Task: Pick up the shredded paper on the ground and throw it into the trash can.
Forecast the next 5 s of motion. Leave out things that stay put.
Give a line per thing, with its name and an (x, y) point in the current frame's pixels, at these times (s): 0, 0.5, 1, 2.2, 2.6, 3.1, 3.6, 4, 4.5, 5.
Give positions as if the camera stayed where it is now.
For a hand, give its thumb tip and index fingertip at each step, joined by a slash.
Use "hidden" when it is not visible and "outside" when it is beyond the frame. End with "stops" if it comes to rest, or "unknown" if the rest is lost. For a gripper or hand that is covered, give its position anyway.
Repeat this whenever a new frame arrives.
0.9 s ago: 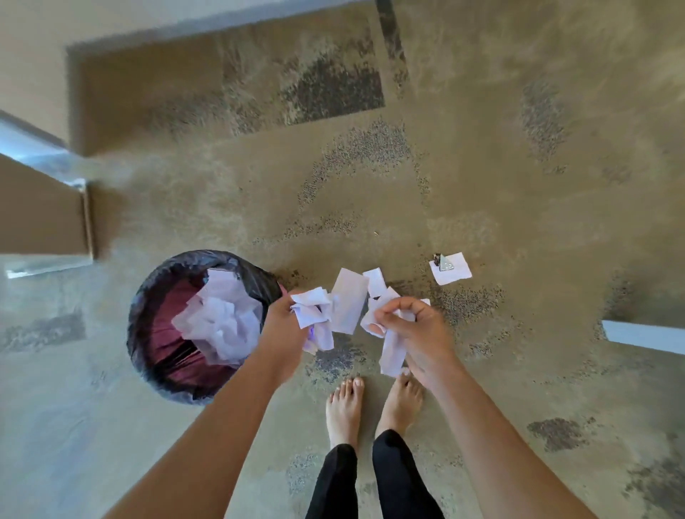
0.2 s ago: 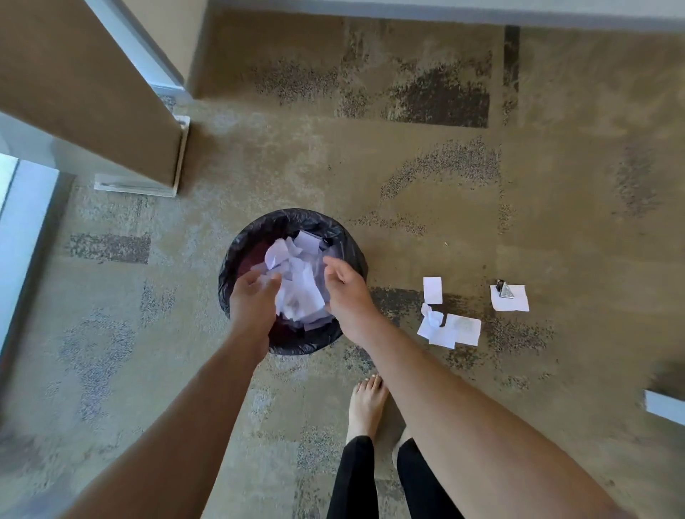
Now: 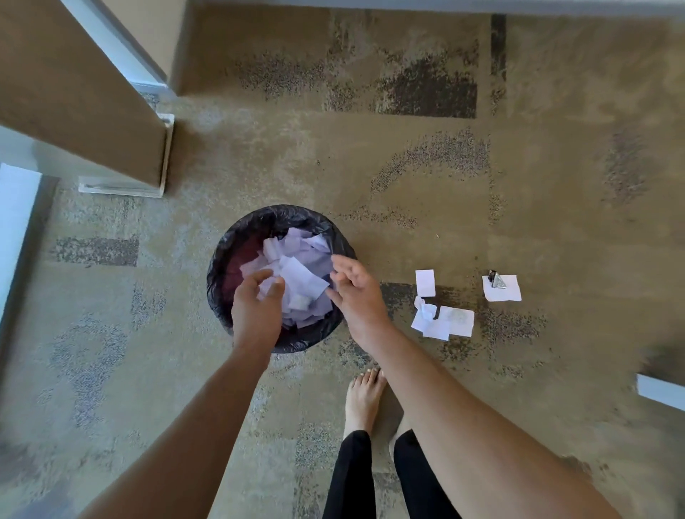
small bunch of white paper pieces: (424, 315) (424, 315) (424, 315) (420, 322) (416, 332) (388, 320) (261, 282) (265, 273) stops
bunch of overlapping white paper pieces: (451, 323) (451, 323) (451, 323) (434, 332) (439, 340) (431, 319) (311, 265) (308, 276) stops
left hand: (277, 277)/(272, 270) (430, 342)/(427, 307) (448, 345)/(441, 302) (425, 327)/(424, 312) (419, 327)/(415, 326) (389, 311)/(389, 307) (265, 281)/(256, 281) (291, 278)/(269, 270) (415, 333)/(409, 317) (421, 317)/(436, 299)
right hand: (337, 275)/(329, 259) (449, 319)/(457, 309) (443, 340)/(461, 308) (442, 337)/(443, 322) (446, 339)/(451, 337) (436, 321)/(442, 320) (310, 275)/(317, 265) (334, 291)/(333, 267) (435, 345)/(439, 338) (422, 366)/(428, 345)

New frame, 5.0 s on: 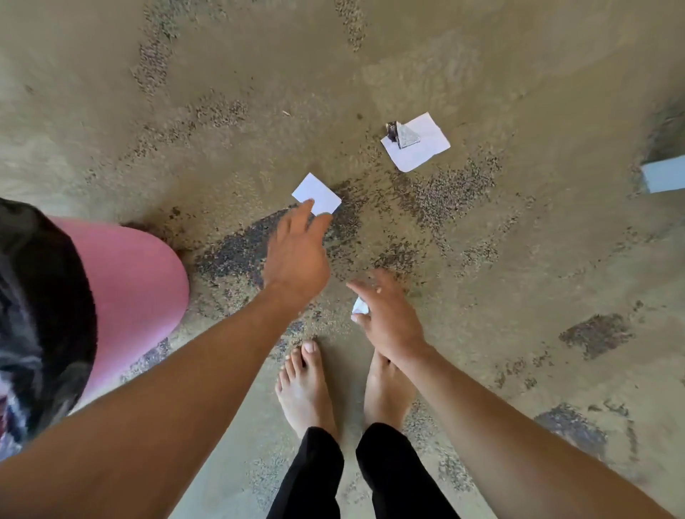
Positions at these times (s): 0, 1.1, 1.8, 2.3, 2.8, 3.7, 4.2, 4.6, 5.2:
pink trash can with black liner: (77, 316) (77, 316) (77, 316) (77, 316) (77, 316) (119, 292) (53, 241) outside outside
rectangular white paper slip: (317, 195) (326, 203) (304, 214) (85, 295) outside outside stops
white paper with foil wrapper: (414, 141) (388, 148) (367, 206) (215, 233) outside outside stops
left hand: (312, 250)/(323, 211) (324, 194)/(320, 189) (297, 209)/(293, 210) (45, 289)/(46, 300) outside outside outside unknown
right hand: (355, 314)/(349, 281) (383, 140)/(394, 132) (372, 190)/(384, 180) (174, 188)/(203, 163) outside outside outside unknown

